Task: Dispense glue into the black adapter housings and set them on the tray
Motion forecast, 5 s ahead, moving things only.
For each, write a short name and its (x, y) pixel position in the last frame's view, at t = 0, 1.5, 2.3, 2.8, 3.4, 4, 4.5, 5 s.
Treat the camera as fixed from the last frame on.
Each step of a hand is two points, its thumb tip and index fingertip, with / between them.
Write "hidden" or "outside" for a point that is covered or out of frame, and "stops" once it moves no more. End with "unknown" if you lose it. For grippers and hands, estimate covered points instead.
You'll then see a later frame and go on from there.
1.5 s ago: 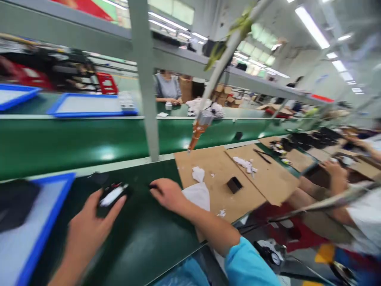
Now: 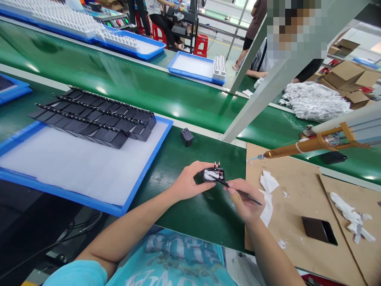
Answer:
black tweezers: (238, 191) (248, 190) (238, 195) (240, 194) (251, 180) (214, 170) (215, 175) (207, 177)
black adapter housing: (212, 175) (211, 173) (212, 175) (211, 173) (200, 163) (197, 162) (200, 163) (202, 162)
left hand: (213, 184)/(217, 166) (212, 183)/(214, 165) (212, 184)/(215, 166) (212, 183)/(215, 166) (203, 170)/(204, 157) (201, 159)/(203, 153) (201, 161)/(206, 149) (205, 159)/(208, 154)
right hand: (229, 189)/(228, 187) (239, 188)/(240, 187) (229, 191)/(227, 190) (230, 190)/(229, 189) (248, 173)/(242, 171) (219, 178)/(209, 168) (217, 177)/(208, 169) (212, 176)/(206, 159)

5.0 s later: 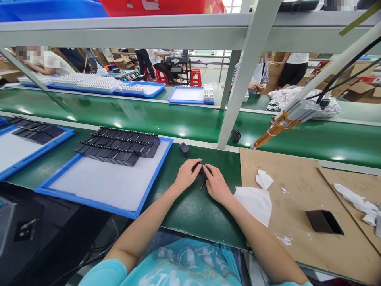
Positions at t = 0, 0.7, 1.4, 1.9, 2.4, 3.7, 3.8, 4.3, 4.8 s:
gold glue dispenser with blue nozzle: (273, 132) (273, 132) (273, 132) (273, 132) (273, 132) (273, 132) (272, 132) (245, 156) (221, 163)
black adapter housing: (198, 168) (202, 173) (158, 165) (137, 155) (136, 158) stops
black adapter housing: (236, 136) (236, 136) (236, 136) (236, 136) (190, 131) (172, 187) (164, 193) (161, 191) (161, 191)
left hand: (200, 165)/(204, 161) (199, 173)/(202, 161) (158, 163)/(156, 154) (142, 157)/(137, 147) (137, 157)/(134, 150) (189, 185)/(192, 175) (186, 188)/(189, 177) (179, 178)/(182, 173) (186, 193)/(185, 181)
right hand: (210, 180)/(203, 166) (209, 182)/(202, 167) (209, 181)/(203, 170) (204, 168)/(202, 156) (196, 132)/(199, 128) (261, 142)/(272, 131) (258, 143)/(268, 132) (226, 160)/(231, 143) (201, 167)/(204, 154)

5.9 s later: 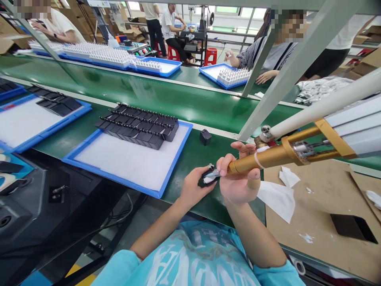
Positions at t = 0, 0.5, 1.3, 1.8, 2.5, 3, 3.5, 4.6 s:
gold glue dispenser with blue nozzle: (275, 155) (278, 153) (304, 155) (301, 157) (301, 157) (302, 157) (302, 157) (294, 158)
black adapter housing: (208, 176) (204, 171) (204, 166) (205, 167) (202, 169) (176, 150) (168, 140) (163, 143)
black adapter housing: (205, 137) (205, 137) (205, 137) (205, 137) (205, 137) (205, 137) (205, 137) (202, 169)
left hand: (214, 181)/(210, 169) (206, 176)/(207, 164) (208, 167)/(209, 163) (207, 166)/(212, 162) (199, 158)/(203, 153) (179, 151)/(171, 135) (178, 143)/(172, 130) (202, 172)/(201, 158)
right hand: (256, 168)/(246, 149) (271, 167)/(256, 148) (298, 159)/(281, 149) (297, 160)/(282, 150) (299, 160)/(281, 150) (296, 160)/(281, 150) (298, 160)/(280, 149) (289, 160)/(270, 148)

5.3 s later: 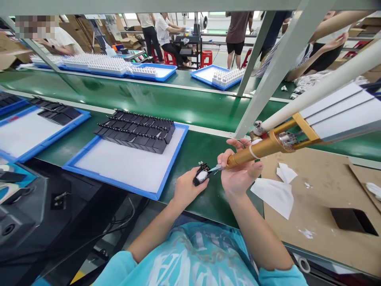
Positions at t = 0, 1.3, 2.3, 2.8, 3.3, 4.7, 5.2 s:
gold glue dispenser with blue nozzle: (262, 149) (259, 148) (287, 155) (288, 155) (286, 154) (287, 158) (289, 158)
black adapter housing: (201, 175) (205, 171) (201, 168) (204, 168) (204, 178) (163, 169) (96, 138)
left hand: (206, 180)/(203, 170) (208, 176)/(207, 163) (205, 168)/(207, 164) (209, 171)/(209, 166) (199, 162)/(208, 164) (163, 167)/(156, 158) (102, 139)/(92, 134)
right hand: (263, 158)/(240, 143) (259, 161)/(240, 146) (288, 168)/(273, 150) (288, 168)/(272, 151) (288, 167)/(275, 150) (289, 170)/(278, 150) unknown

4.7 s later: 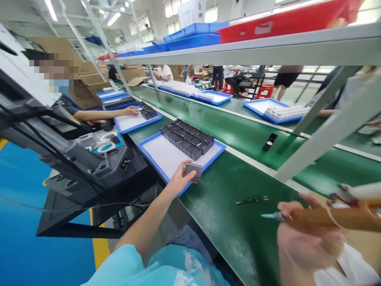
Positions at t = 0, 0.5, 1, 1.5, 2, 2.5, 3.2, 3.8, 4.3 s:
gold glue dispenser with blue nozzle: (339, 218) (348, 223) (355, 227) (373, 232) (351, 214) (348, 213) (297, 185) (294, 184) (285, 180)
black adapter housing: (193, 172) (160, 132) stops
black adapter housing: (270, 142) (270, 142) (270, 142) (243, 131) (219, 186) (219, 186) (221, 197) (222, 199) (227, 201)
left hand: (194, 170)/(191, 161) (163, 134)/(159, 129) (211, 126)/(211, 113) (247, 136)/(247, 123) (220, 192)/(232, 176) (224, 181)/(226, 173) (224, 198)/(223, 189) (224, 199)/(222, 189) (230, 199)/(229, 188)

